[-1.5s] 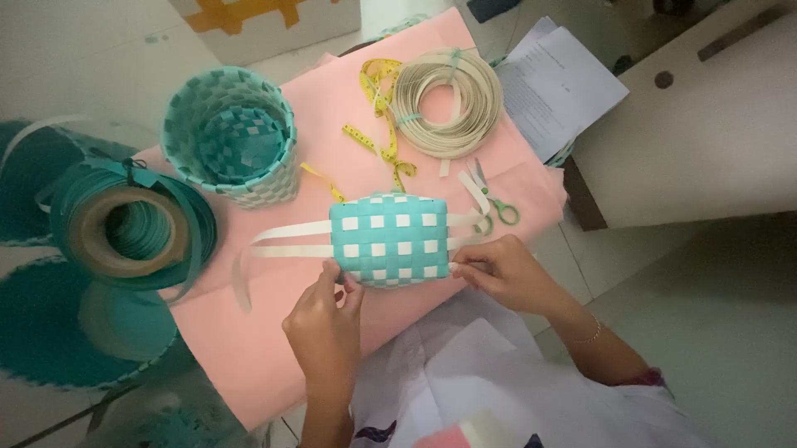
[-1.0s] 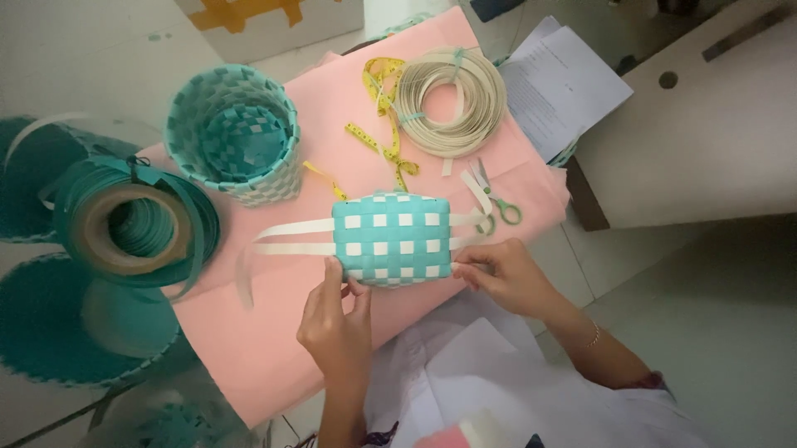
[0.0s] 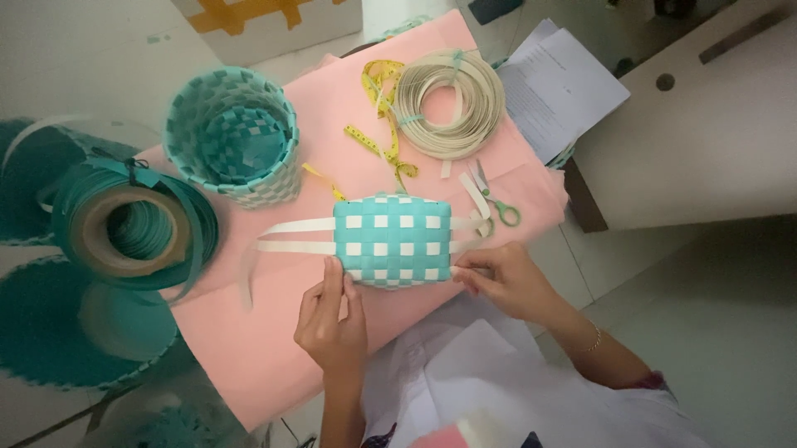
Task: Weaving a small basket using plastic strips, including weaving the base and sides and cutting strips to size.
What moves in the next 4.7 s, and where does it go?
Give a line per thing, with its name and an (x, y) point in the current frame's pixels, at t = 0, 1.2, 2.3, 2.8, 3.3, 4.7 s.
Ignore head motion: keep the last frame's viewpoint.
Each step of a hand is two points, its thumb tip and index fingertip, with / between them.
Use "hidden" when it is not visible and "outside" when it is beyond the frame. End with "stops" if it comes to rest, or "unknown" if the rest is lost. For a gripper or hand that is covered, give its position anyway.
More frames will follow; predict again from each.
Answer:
left hand: (341, 272)/(331, 260) (360, 274)/(340, 257) (359, 272)/(339, 254) (357, 273)/(340, 256) (359, 271)/(337, 251) (424, 267)/(326, 246)

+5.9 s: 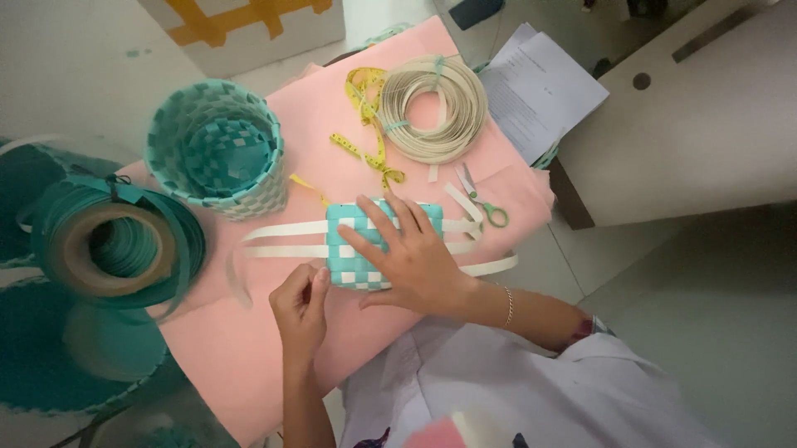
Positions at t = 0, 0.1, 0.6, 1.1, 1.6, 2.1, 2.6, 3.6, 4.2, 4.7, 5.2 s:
small teal and white checkered basket: (380, 245) (379, 246) (377, 247) (376, 247) (373, 237) (378, 240) (378, 240) (386, 257) (389, 268) (381, 259) (377, 236)
white plastic strip: (374, 277) (372, 279) (326, 286) (318, 293) (325, 291) (359, 287) stops
left hand: (323, 268)/(324, 297) (320, 269)/(323, 299) (229, 301)/(234, 334) (143, 338)/(170, 356) (143, 350)/(167, 374) (340, 422)/(352, 411) unknown
right hand: (361, 306)/(336, 228) (367, 297)/(338, 229) (367, 298)/(340, 236) (364, 296)/(341, 239) (392, 306)/(339, 233) (398, 262)/(350, 181) (428, 294)/(390, 180) (433, 309)/(415, 228) (452, 279)/(455, 258) (449, 244)/(456, 235) (447, 190)/(455, 186)

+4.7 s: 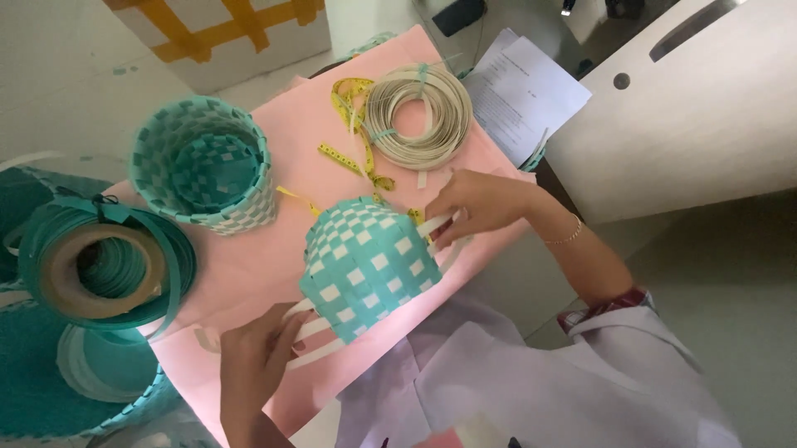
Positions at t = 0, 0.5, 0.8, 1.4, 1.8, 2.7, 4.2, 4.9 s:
small teal and white checkered basket: (370, 269) (366, 246) (365, 242) (360, 244) (364, 246) (355, 226) (353, 266) (370, 281)
white plastic strip: hidden hidden hidden hidden (556, 136) hidden (424, 264) (420, 246)
left hand: (297, 317)/(309, 309) (276, 295)/(275, 293) (220, 338)/(207, 334) (175, 368)/(154, 343) (380, 323)/(339, 260) (370, 277)/(321, 234) (307, 217)/(340, 181) (331, 240)/(354, 208)
right hand: (436, 250)/(443, 241) (433, 197)/(441, 192) (545, 105)/(543, 106) (539, 145)/(544, 158) (556, 133)/(557, 155) unknown

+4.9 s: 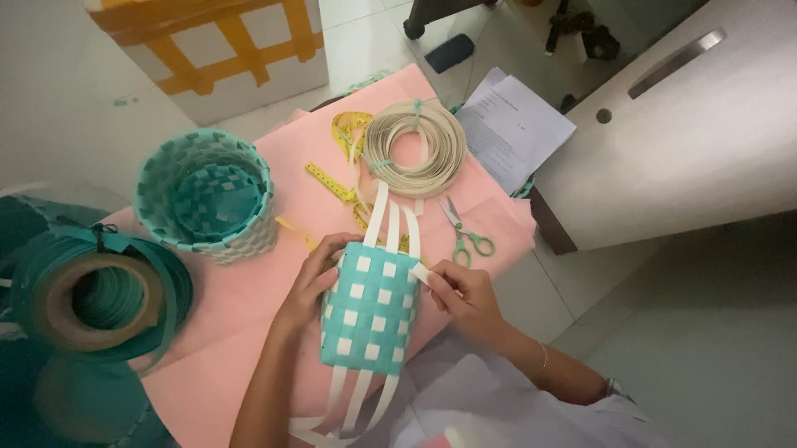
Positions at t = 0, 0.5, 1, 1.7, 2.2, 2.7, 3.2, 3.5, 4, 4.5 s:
left hand: (335, 268)/(357, 236) (353, 286)/(370, 243) (356, 284)/(372, 241) (353, 283)/(367, 244) (351, 282)/(364, 245) (351, 282)/(365, 244) (350, 282)/(363, 244) (354, 279)/(363, 241) (385, 288)/(388, 247) (385, 283)/(391, 248)
right hand: (429, 274)/(425, 292) (428, 279)/(429, 295) (427, 277)/(426, 292) (438, 282)/(432, 301) (431, 287)/(426, 308) (429, 289)/(430, 307) (430, 286)/(430, 303) (426, 281)/(428, 300) (439, 284)/(436, 303) (432, 286)/(436, 307)

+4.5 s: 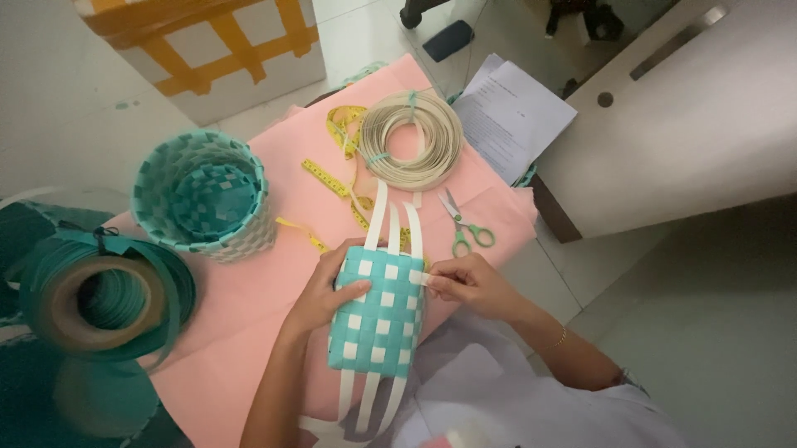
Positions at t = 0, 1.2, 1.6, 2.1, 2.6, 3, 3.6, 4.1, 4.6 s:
white plastic strip: (423, 279) (428, 281) (411, 276) (413, 278) (407, 278) (348, 267) (299, 265) (257, 266) (274, 275)
left hand: (377, 279)/(385, 243) (376, 279)/(380, 242) (378, 277)/(381, 241) (417, 274)/(391, 271) (390, 264)/(383, 280) (268, 238)/(267, 262) (159, 233)/(164, 253) (48, 235)/(73, 260) (68, 273)/(95, 285)
right hand: (428, 281)/(432, 301) (441, 280)/(443, 300) (428, 278)/(428, 297) (428, 277)/(431, 296) (394, 334)/(406, 255) (393, 331)/(403, 256) (401, 330)/(407, 257) (401, 332)/(406, 258) (440, 268)/(424, 257)

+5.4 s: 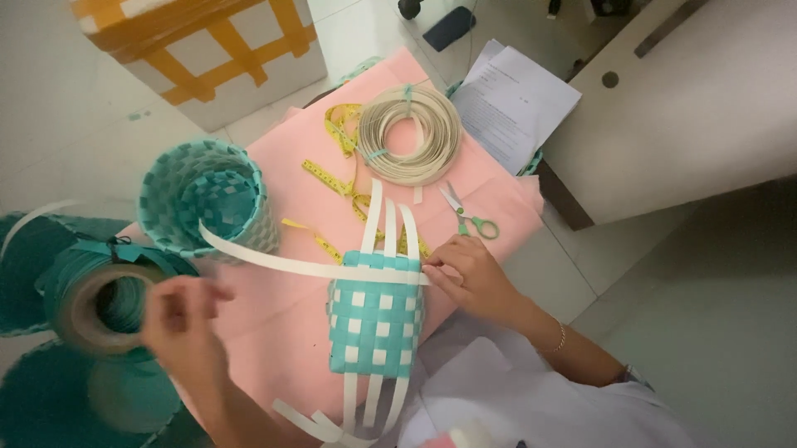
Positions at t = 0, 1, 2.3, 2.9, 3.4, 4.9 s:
small teal and white checkered basket: (375, 314) (375, 314) (375, 314) (379, 317) (381, 319) (389, 340)
white plastic strip: (318, 270) (249, 266) (413, 298) (421, 290) (398, 281) (419, 321)
left hand: (196, 279)/(200, 281) (348, 292)/(346, 272) (355, 302)/(337, 270) (412, 290)/(397, 253) (419, 317)/(385, 255) (435, 325)/(385, 292)
right hand: (427, 270)/(427, 273) (349, 286)/(339, 287) (463, 299)/(445, 312) (431, 292)/(428, 300) (417, 282)/(411, 287) (431, 322)/(460, 329)

